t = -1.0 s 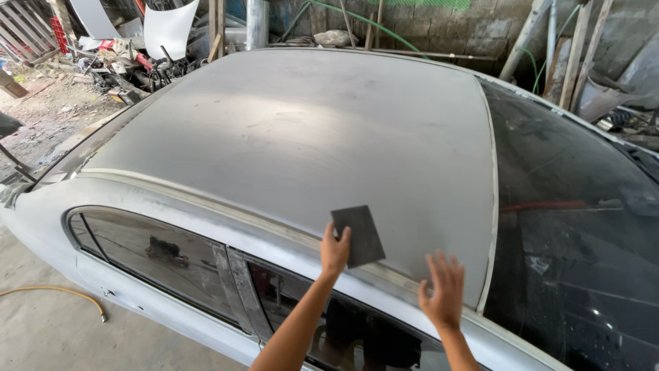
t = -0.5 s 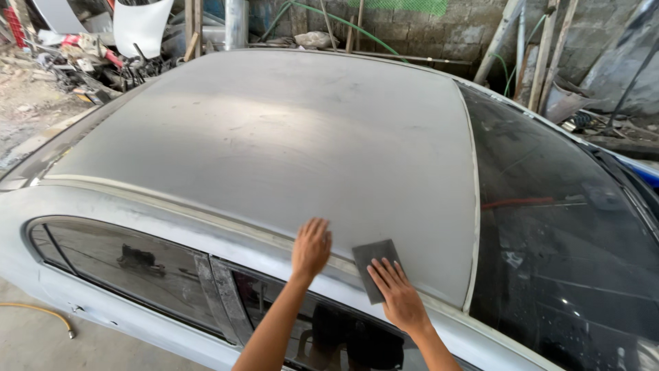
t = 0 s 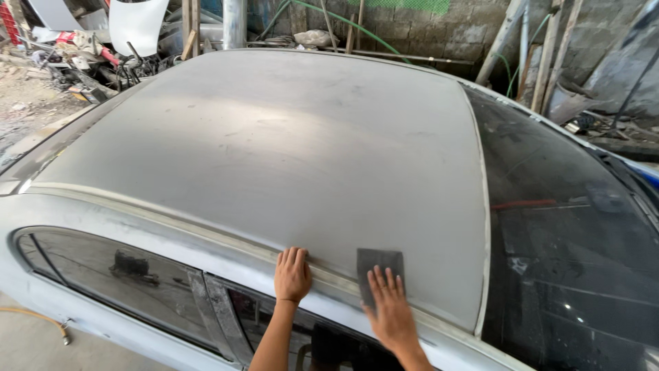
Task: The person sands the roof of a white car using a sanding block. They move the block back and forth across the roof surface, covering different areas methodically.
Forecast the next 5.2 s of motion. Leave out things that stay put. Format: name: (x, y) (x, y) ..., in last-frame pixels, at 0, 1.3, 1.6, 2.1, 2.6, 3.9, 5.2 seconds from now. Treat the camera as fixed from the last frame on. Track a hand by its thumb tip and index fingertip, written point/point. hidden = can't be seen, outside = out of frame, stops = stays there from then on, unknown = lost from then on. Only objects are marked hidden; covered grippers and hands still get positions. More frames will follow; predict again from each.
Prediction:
dark gray sanding pad: (381, 276) (343, 255) (416, 268) (397, 263) (389, 267) (448, 263) (449, 223)
left hand: (304, 263)/(306, 253) (304, 269)/(303, 267) (304, 269)/(303, 268) (303, 267)/(304, 267) (306, 269)/(305, 269) (310, 271)/(309, 270) (311, 275)/(312, 276)
right hand: (375, 307)/(385, 276) (337, 287)/(338, 259) (386, 290)/(398, 264) (371, 286)/(378, 259) (371, 301)/(375, 274) (418, 279)/(425, 255) (426, 237)/(431, 220)

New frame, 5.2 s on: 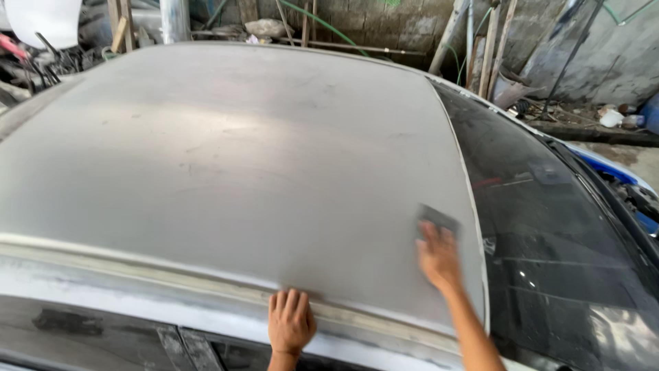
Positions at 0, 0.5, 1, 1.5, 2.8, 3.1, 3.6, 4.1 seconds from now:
dark gray sanding pad: (438, 227) (442, 225) (445, 247) (451, 248) (452, 299) (402, 271) (463, 360) (420, 289)
left hand: (303, 302)/(303, 303) (301, 308)/(300, 308) (298, 308)/(296, 312) (303, 308)/(301, 308) (276, 296)/(279, 281) (276, 294)/(279, 280) (330, 296)/(342, 269) (301, 312)/(319, 295)
right hand: (415, 243)/(418, 224) (420, 238)/(421, 219) (410, 265)/(415, 243) (422, 266)/(429, 242) (423, 307)/(438, 283) (380, 290)/(382, 264) outside/(478, 347) (415, 302)/(424, 278)

